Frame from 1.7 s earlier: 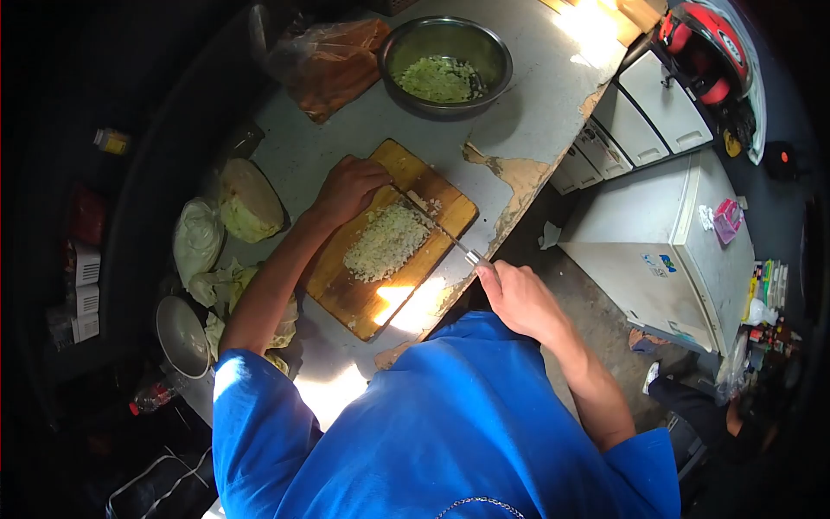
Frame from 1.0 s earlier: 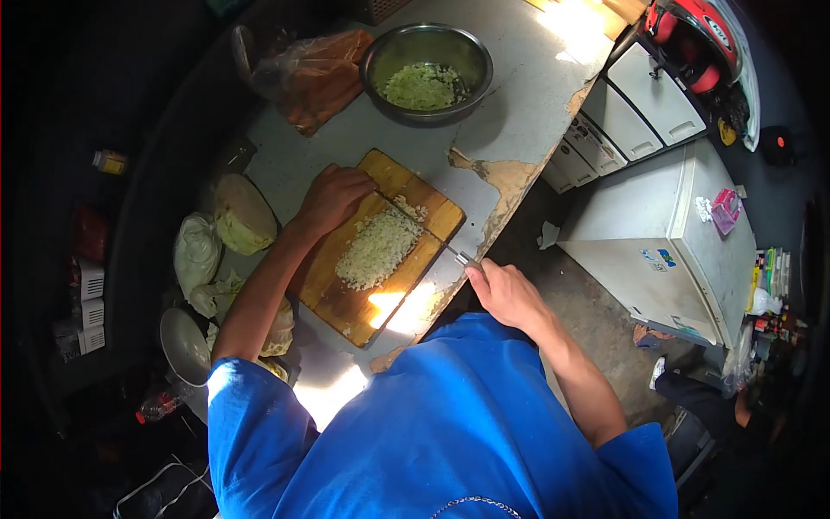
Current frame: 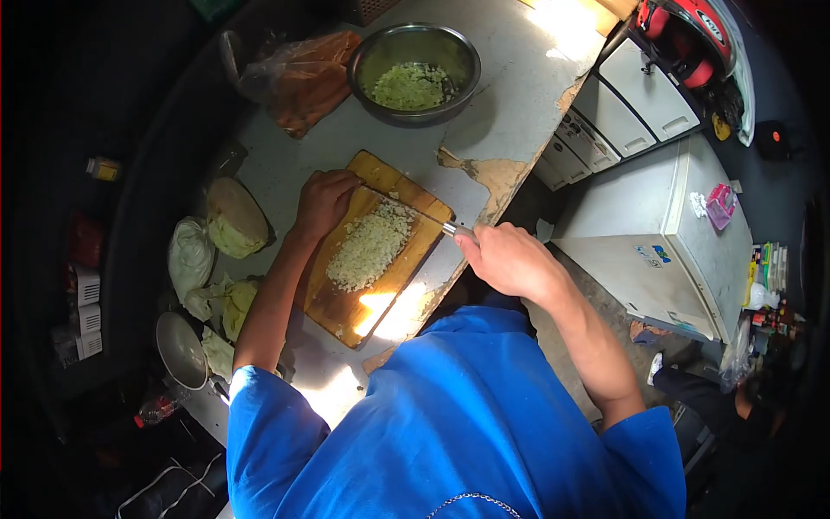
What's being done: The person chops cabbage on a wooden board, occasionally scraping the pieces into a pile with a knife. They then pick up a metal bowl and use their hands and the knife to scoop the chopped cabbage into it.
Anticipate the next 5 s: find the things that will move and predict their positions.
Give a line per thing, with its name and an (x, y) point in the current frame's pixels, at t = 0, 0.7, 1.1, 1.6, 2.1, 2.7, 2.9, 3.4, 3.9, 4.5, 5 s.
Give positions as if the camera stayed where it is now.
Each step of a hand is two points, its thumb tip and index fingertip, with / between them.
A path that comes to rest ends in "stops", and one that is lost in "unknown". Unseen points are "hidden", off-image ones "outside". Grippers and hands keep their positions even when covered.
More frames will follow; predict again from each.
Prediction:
kitchen knife with steel handle: (420, 214) (425, 213) (423, 218) (399, 220) (399, 229) (398, 242) (399, 233) (395, 247) (386, 248) (383, 252) (386, 257)
left hand: (353, 187)/(359, 181) (356, 186)/(366, 178) (356, 186)/(368, 177) (334, 196)/(342, 187) (337, 200)/(345, 194) (335, 207)/(344, 199) (336, 205)/(345, 197) (333, 212)/(342, 204) (333, 209)/(340, 202) (314, 215)/(325, 205) (322, 226)/(330, 217)
right hand: (462, 239)/(486, 252) (469, 238)/(491, 253) (464, 256)/(479, 259) (447, 248)/(470, 261) (442, 261)/(465, 275) (436, 277)/(455, 281) (434, 262)/(463, 285) (432, 290)/(453, 291) (418, 292)/(442, 302) (428, 292)/(446, 297) (427, 291)/(449, 295)

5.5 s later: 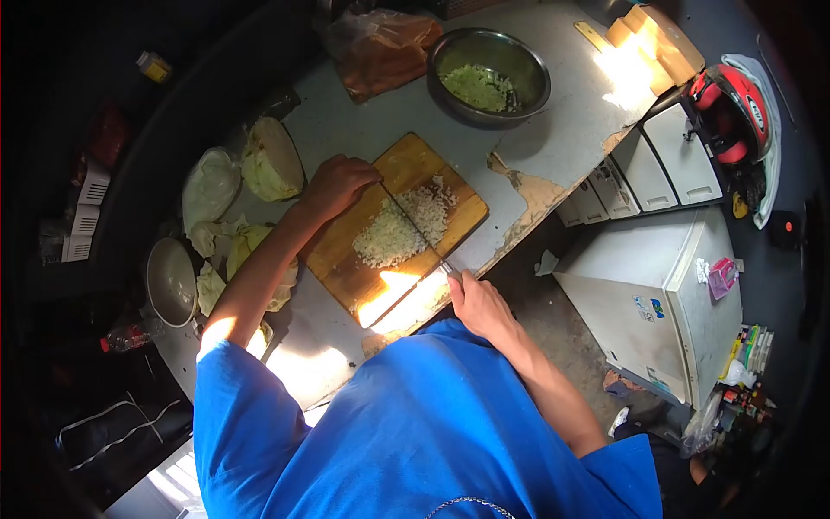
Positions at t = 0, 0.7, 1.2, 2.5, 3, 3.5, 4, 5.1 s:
kitchen knife with steel handle: (423, 236) (432, 224) (436, 224) (446, 213) (412, 233) (416, 235) (407, 240) (410, 236)
left hand: (366, 186)/(377, 180) (373, 172)/(384, 166) (376, 174)/(390, 169) (387, 168)/(400, 161) (358, 193)/(366, 186) (355, 194)/(365, 186) stops
right hand: (449, 280)/(464, 287) (467, 269)/(481, 281) (468, 264)/(481, 277) (480, 255)/(493, 265) (444, 278)/(463, 289) (452, 271)/(469, 289) (438, 286)/(456, 291) (447, 277)/(462, 288)

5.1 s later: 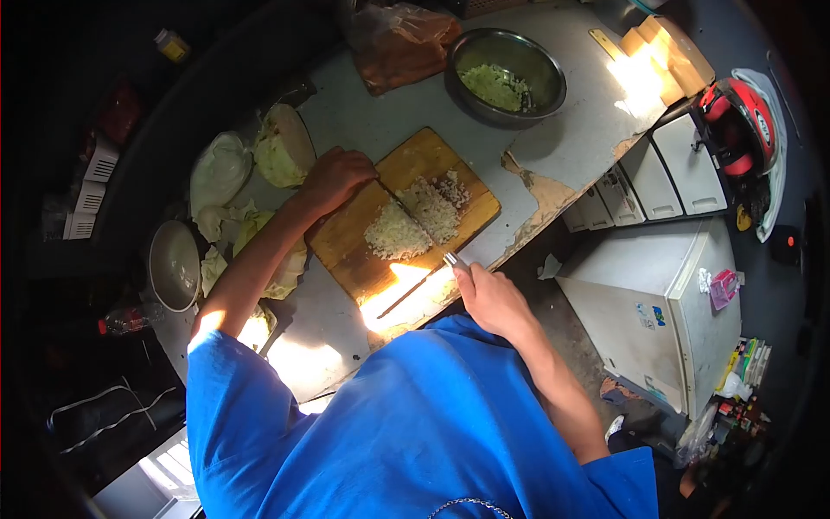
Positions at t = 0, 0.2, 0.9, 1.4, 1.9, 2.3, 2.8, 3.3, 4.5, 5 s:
kitchen knife with steel handle: (423, 228) (413, 232) (411, 234) (407, 241) (412, 251) (422, 240) (416, 245) (419, 244) stops
left hand: (363, 183)/(374, 177) (356, 190)/(365, 184) (351, 184)/(364, 178) (348, 193)/(363, 186) (356, 199)/(367, 193) (360, 189)/(373, 181) (356, 194)/(370, 188) (360, 192)/(374, 188) (360, 190)/(375, 185) (363, 187)/(379, 182)
right hand: (460, 271)/(473, 284) (446, 276)/(466, 288) (444, 272)/(459, 293) (437, 284)/(451, 291) (439, 297)/(455, 299) (454, 284)/(466, 295) (448, 289)/(460, 294) (446, 289)/(458, 293) (453, 286)/(465, 295) (450, 284)/(461, 290)

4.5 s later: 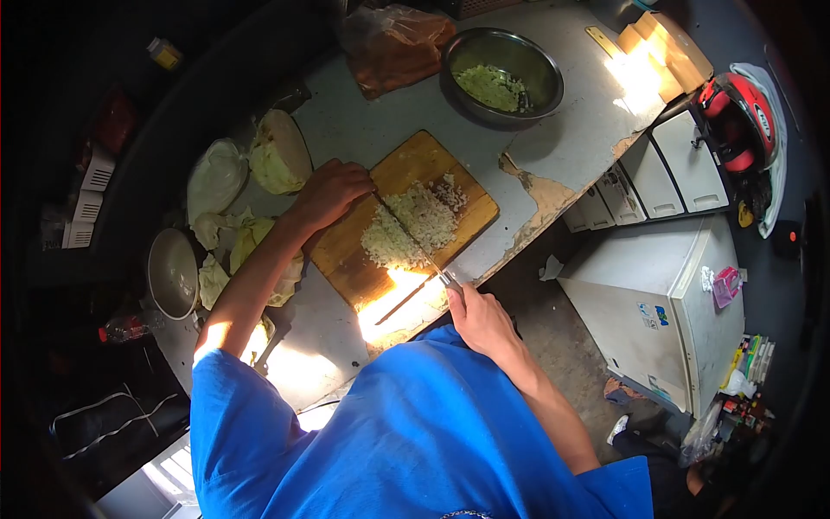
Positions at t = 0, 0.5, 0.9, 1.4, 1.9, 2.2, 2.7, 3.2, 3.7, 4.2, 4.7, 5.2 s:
kitchen knife with steel handle: (419, 245) (419, 245) (416, 243) (422, 233) (413, 244) (412, 246) (412, 239) (418, 245) (423, 261) (395, 222) (411, 241) (422, 199)
left hand: (355, 195)/(371, 189) (359, 192)/(374, 187) (356, 196)/(370, 190) (356, 187)/(367, 181) (353, 194)/(366, 189) (352, 199)/(365, 192) (344, 195)/(356, 189) (342, 203)/(346, 194) (350, 282)/(348, 262) (365, 267)/(362, 262) (412, 261)/(368, 250) (412, 248)/(372, 225)
right hand: (451, 291)/(463, 300) (448, 289)/(460, 294) (447, 290)/(461, 296) (458, 271)/(475, 289) (445, 288)/(459, 297) (444, 289)/(458, 294) (453, 283)/(470, 295) (472, 273)/(480, 290) (482, 259)/(496, 259) (453, 264)/(460, 267) (455, 277)/(456, 272) (466, 230)/(475, 226)

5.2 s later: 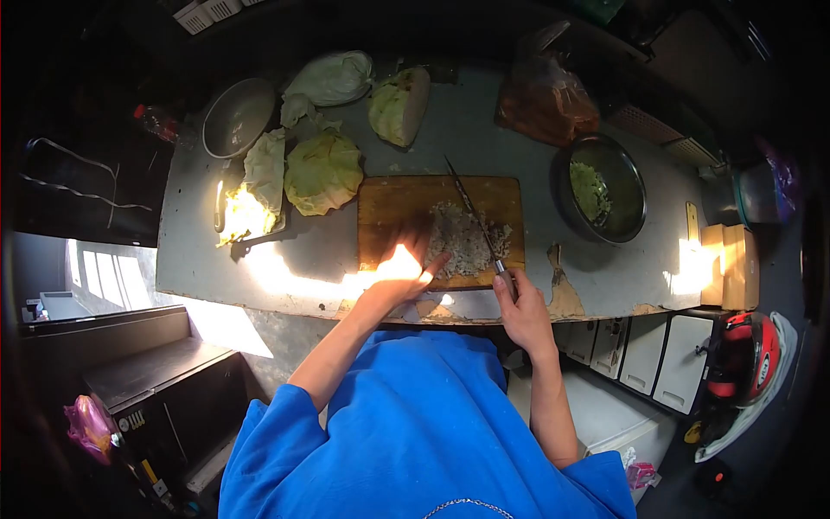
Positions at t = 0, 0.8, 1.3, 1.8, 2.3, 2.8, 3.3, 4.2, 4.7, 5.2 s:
kitchen knife with steel handle: (484, 230) (495, 262) (490, 260) (499, 260) (518, 259) (507, 267) (509, 262) (490, 251) stops
left hand: (443, 258)/(428, 217) (458, 235)/(460, 202) (455, 230)/(460, 203) (466, 272)/(464, 204) (483, 264)/(482, 214) (459, 265)/(452, 205) (427, 221)/(415, 189) (463, 192)/(476, 191) (456, 201)/(474, 193) (468, 194)/(476, 188)
right hand: (498, 277)/(504, 280) (505, 308)/(509, 306) (503, 303)/(506, 301) (503, 308)/(491, 317) (518, 305)/(521, 304) (512, 316)/(514, 317) (508, 305)/(511, 303) (504, 291)/(497, 313) (492, 301)/(486, 320) (496, 301)/(488, 319)

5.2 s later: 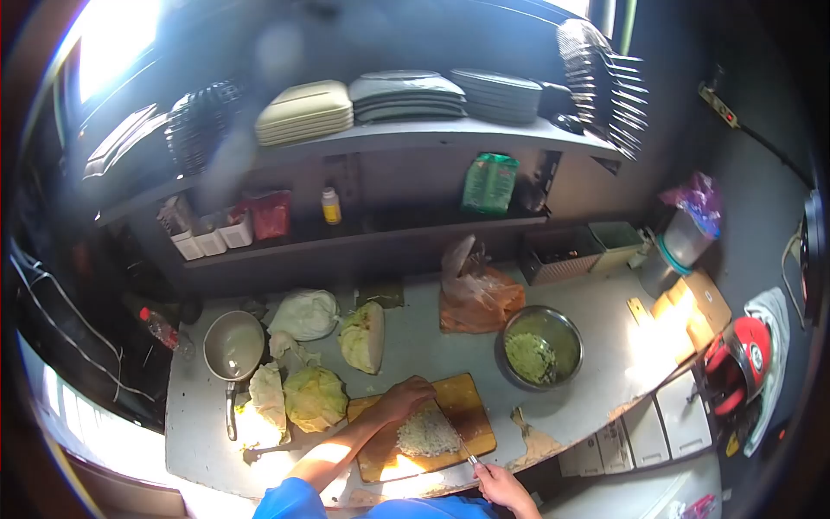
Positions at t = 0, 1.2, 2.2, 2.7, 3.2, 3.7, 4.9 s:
kitchen knife with steel handle: (458, 437) (457, 434) (456, 430) (452, 440) (451, 444) (454, 443) (444, 449)
right hand: (474, 466)/(473, 479) (475, 462)/(483, 471) (476, 460)/(484, 454) (467, 476)/(473, 485) (463, 480)/(472, 489) (471, 475)/(480, 487) (452, 487)/(464, 494)

